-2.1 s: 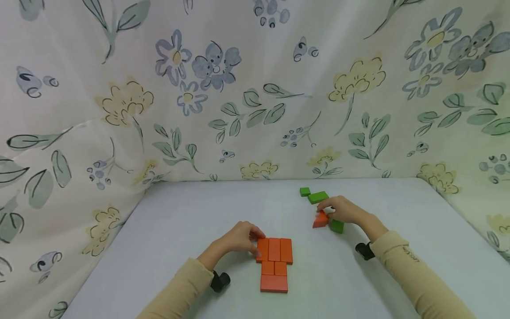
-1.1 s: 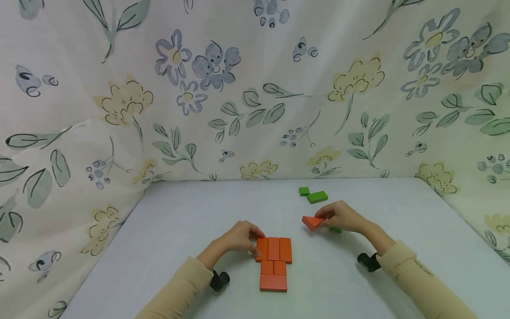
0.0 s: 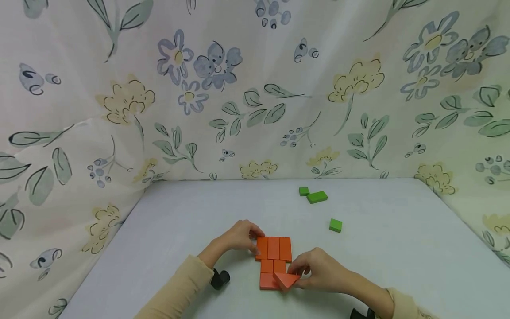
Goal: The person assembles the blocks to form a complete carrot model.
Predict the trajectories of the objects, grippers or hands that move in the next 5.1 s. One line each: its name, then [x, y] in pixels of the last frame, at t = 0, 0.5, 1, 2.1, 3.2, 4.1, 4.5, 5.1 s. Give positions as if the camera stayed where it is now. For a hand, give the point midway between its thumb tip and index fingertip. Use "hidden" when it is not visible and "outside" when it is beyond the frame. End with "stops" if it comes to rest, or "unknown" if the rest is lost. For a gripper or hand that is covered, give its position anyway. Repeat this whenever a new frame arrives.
orange triangular block: [286, 280] [273, 296] stops
long green rectangular block: [317, 197] [317, 197] [317, 197] [317, 197] [316, 197] [311, 204] [298, 213] [277, 229]
right hand: [291, 284] [277, 298] [277, 296] [285, 280] [326, 195] [319, 206] [305, 216] [284, 230]

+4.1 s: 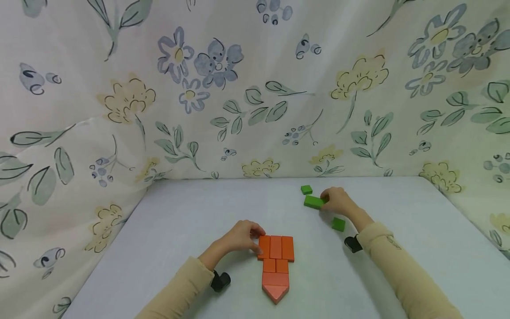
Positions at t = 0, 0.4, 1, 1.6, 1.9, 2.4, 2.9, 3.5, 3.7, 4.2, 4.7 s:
long green rectangular block: [314, 203] [301, 212] [279, 228] [276, 230] stops
right hand: [322, 205] [307, 215] [287, 229] [282, 231] [281, 229] [280, 230] [280, 230] [312, 191] stops

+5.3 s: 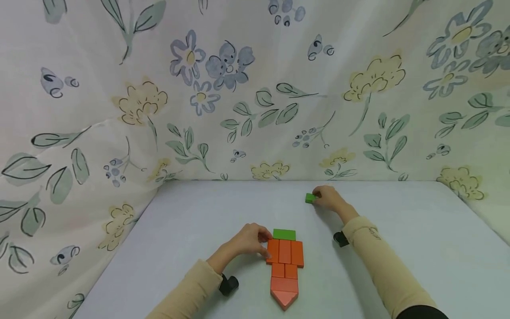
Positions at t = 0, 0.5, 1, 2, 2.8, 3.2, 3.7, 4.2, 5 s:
small green square block: [311, 198] [291, 211] [280, 219] [275, 224] stops
right hand: [314, 199] [293, 211] [283, 218] [277, 222] [276, 223] [277, 222] [278, 222] [280, 220] [351, 227]

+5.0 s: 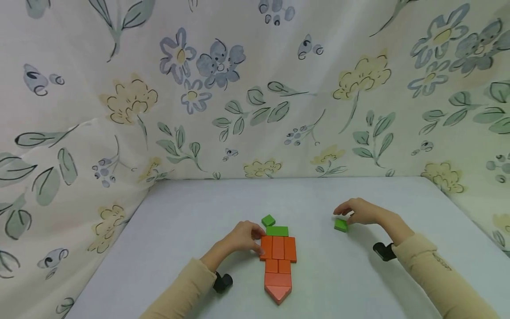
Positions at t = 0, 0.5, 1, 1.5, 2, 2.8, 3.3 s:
small green square block: [341, 225] [341, 225] [338, 223] [327, 222] [310, 219] [291, 218] [286, 219]
right hand: [341, 222] [341, 227] [340, 225] [329, 223] [311, 220] [292, 218] [286, 219]

